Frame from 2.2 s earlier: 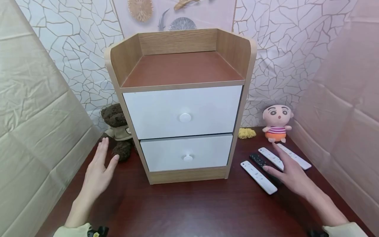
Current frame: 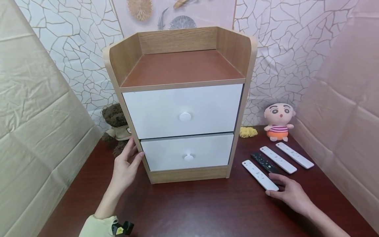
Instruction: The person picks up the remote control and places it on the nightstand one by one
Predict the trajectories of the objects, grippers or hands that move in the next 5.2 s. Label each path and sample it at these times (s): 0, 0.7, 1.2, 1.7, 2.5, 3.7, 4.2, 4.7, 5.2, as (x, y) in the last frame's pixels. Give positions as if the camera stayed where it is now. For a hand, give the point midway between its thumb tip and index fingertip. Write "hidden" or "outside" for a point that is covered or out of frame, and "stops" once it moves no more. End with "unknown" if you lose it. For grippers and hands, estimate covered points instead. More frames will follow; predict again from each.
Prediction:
white remote control: (260, 176) (260, 177) (260, 176) (259, 176) (263, 173) (280, 149) (284, 141) (294, 134) (295, 127)
right hand: (269, 182) (271, 186) (271, 186) (272, 185) (277, 181) (294, 158) (302, 152) (315, 149) (317, 143)

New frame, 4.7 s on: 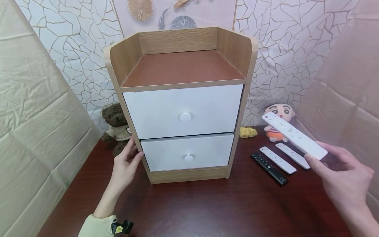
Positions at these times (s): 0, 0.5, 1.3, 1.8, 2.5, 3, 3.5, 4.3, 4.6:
white remote control: (294, 135) (295, 127) (277, 112) (261, 99) (243, 79) (224, 74) (208, 71) (191, 70) (188, 70)
right hand: (315, 149) (317, 144) (302, 130) (285, 116) (265, 92) (245, 84) (226, 78) (204, 75) (199, 75)

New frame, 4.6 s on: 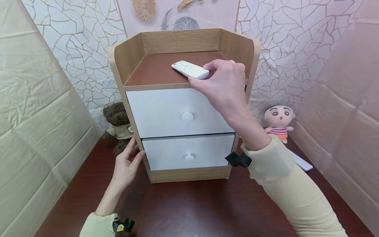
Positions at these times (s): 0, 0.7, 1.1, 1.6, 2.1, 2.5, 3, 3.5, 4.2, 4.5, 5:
white remote control: (190, 70) (178, 67) (173, 67) (167, 67) (162, 67) stops
right hand: (202, 75) (189, 74) (181, 76) (174, 76) (169, 78) (167, 79) (167, 80) (168, 75) (222, 86) (253, 102) (289, 132)

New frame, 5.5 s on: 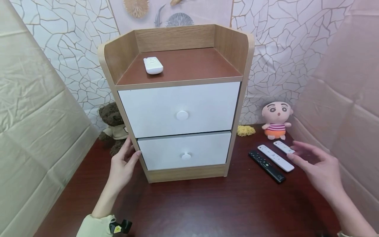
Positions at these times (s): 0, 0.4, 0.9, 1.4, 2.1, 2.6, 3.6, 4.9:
black remote control: (266, 167) (266, 167) (266, 167) (266, 167) (267, 166) (268, 167) (271, 163) (284, 135)
right hand: (293, 149) (291, 159) (286, 169) (280, 173) (280, 177) (280, 177) (290, 171) (311, 149)

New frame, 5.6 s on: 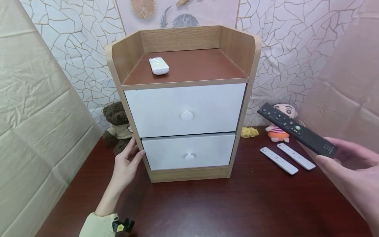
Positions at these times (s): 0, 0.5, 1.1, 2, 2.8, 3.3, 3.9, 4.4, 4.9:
black remote control: (297, 130) (278, 114) (247, 85) (213, 70) (205, 68) (197, 65) (189, 62) (181, 61) (177, 61)
right hand: (322, 149) (305, 134) (274, 104) (232, 79) (218, 76) (208, 71) (199, 68) (189, 69) (184, 72)

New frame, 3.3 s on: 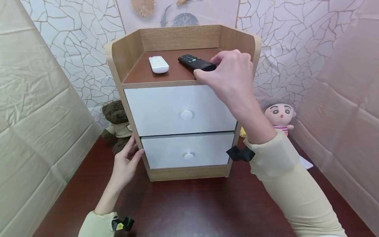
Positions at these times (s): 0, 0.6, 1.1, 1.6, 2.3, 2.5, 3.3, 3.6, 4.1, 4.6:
black remote control: (197, 64) (189, 61) (181, 60) (177, 60) (175, 60) stops
right hand: (208, 70) (198, 67) (189, 68) (184, 71) (181, 72) (182, 74) (209, 64) (239, 75) (290, 112) (302, 140)

